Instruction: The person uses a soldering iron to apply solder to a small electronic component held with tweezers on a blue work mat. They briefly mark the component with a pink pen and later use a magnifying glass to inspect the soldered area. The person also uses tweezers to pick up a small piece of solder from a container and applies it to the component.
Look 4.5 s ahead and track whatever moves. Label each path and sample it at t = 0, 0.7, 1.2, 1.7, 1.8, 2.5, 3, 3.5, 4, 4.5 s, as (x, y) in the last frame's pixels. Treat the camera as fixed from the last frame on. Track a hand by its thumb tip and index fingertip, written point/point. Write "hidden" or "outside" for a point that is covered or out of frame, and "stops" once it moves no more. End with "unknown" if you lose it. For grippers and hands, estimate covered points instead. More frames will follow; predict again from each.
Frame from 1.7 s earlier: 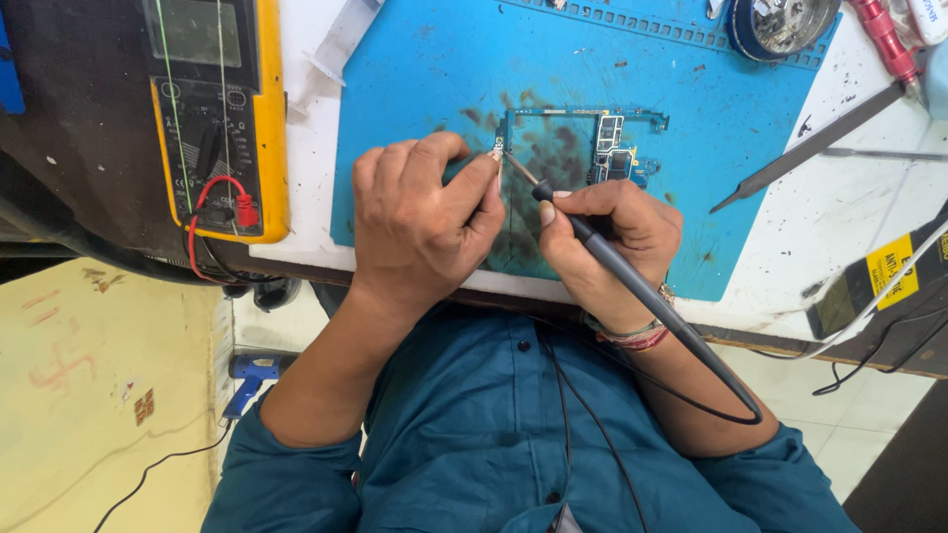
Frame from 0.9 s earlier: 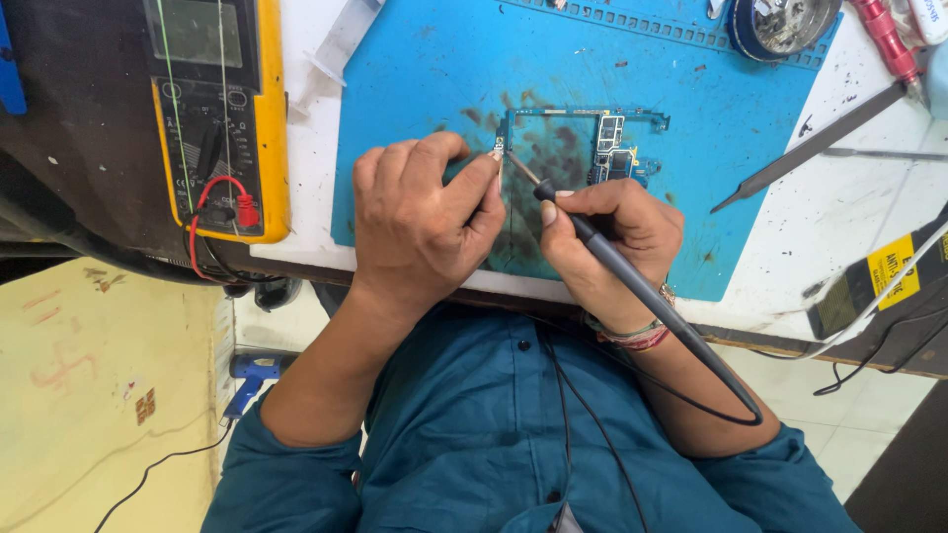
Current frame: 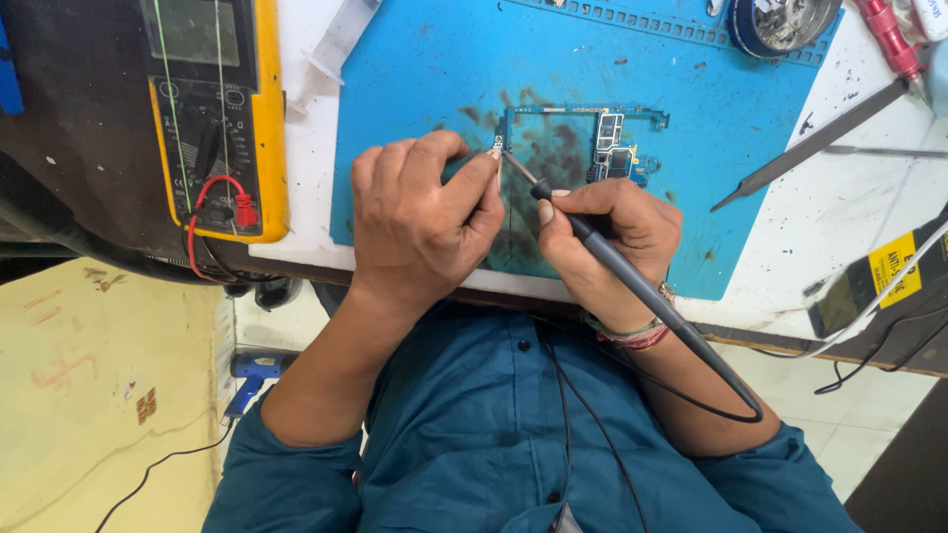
left hand: (493, 181)/(490, 155) (494, 177)/(491, 154) (493, 178)/(490, 154) (495, 179)/(491, 154) (494, 180)/(491, 157) (400, 311)/(377, 312) (432, 414)/(411, 417) (474, 287)/(465, 247) (499, 194)/(512, 131) (513, 196)/(510, 125)

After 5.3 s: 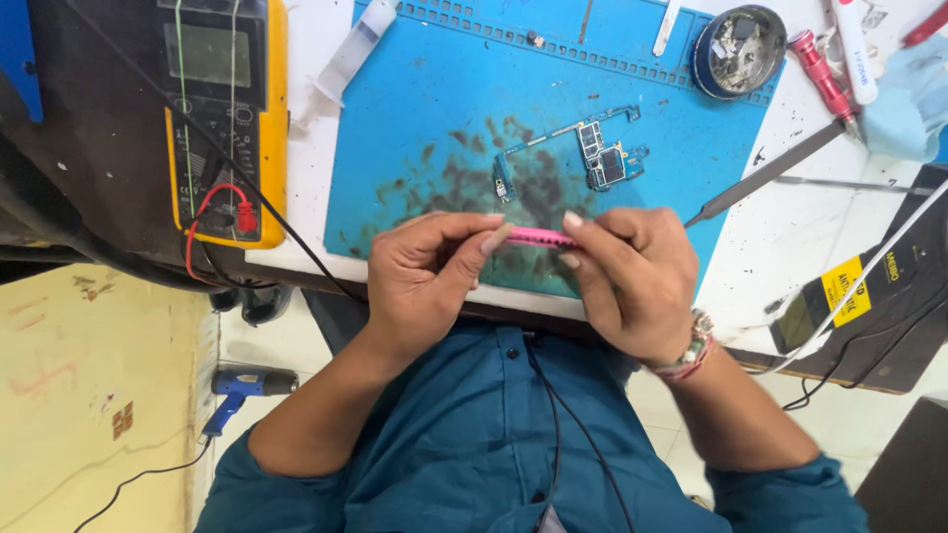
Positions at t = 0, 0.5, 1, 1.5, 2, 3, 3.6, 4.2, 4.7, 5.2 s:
pink pen-shaped tool: (542, 237) (607, 262) (576, 244) (574, 246) (572, 247) (564, 247) stops
left hand: (489, 242)/(497, 218) (499, 242)/(486, 232) (501, 233)/(501, 198) stops
right hand: (576, 254)/(581, 218) (578, 255)/(583, 232) (542, 217)/(544, 195) (542, 223)/(544, 198) (530, 222)/(529, 211) stops

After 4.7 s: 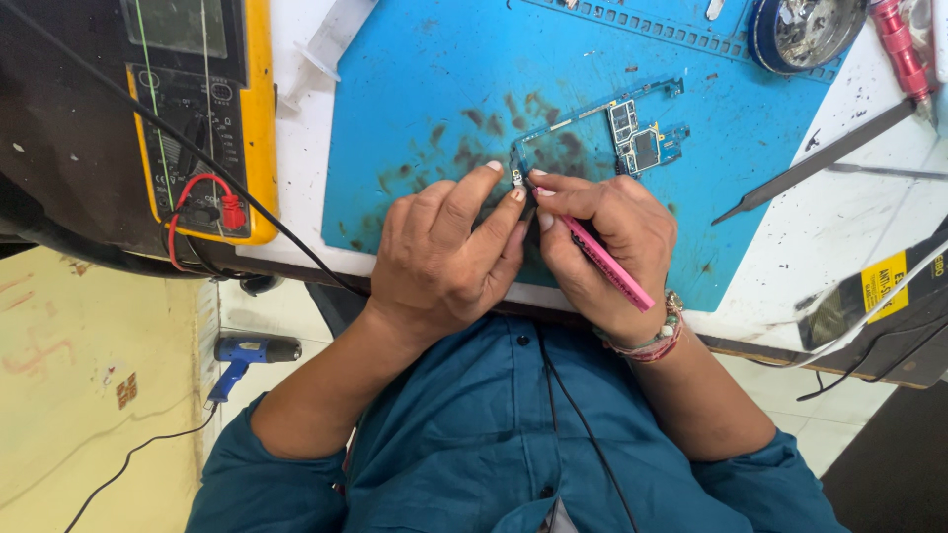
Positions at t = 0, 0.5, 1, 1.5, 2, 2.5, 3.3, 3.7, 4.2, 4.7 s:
right hand: (547, 213)/(548, 203) (548, 214)/(548, 203) (564, 197)/(572, 188) (552, 208)/(557, 197) (550, 209)/(554, 201) stops

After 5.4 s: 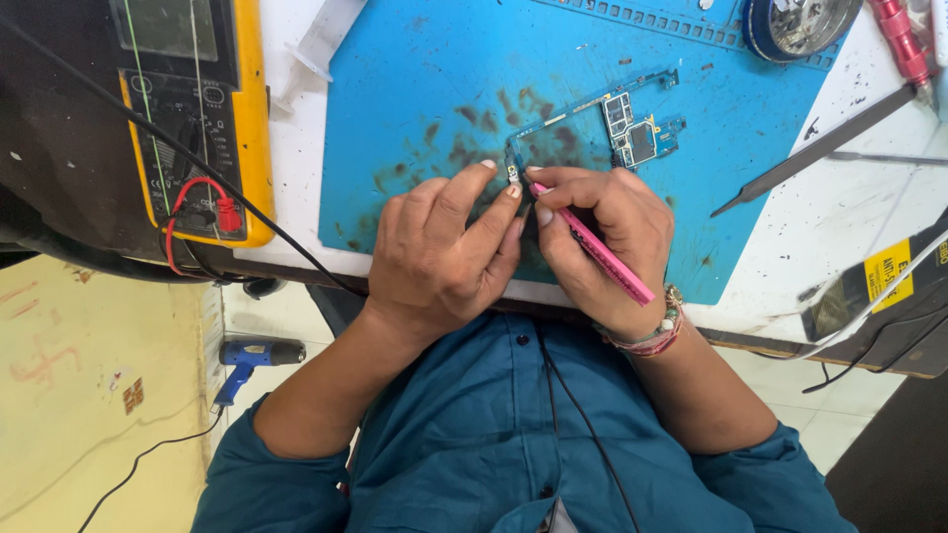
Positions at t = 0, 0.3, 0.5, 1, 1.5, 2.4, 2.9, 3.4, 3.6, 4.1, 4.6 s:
grey soldering iron: hidden hidden hidden hidden hidden hidden hidden (616, 279) (752, 232) (648, 279) (639, 295)
pink pen-shaped tool: (591, 241) (591, 241) (590, 241) (624, 243) (628, 52) hidden hidden hidden hidden hidden hidden
left hand: (515, 220)/(510, 184) (515, 220)/(510, 184) (515, 220)/(510, 185) (514, 219)/(511, 183) (514, 222)/(504, 198) outside outside (594, 310)/(635, 298) (628, 333)/(679, 326) (515, 216)/(519, 184) (512, 216)/(517, 184)

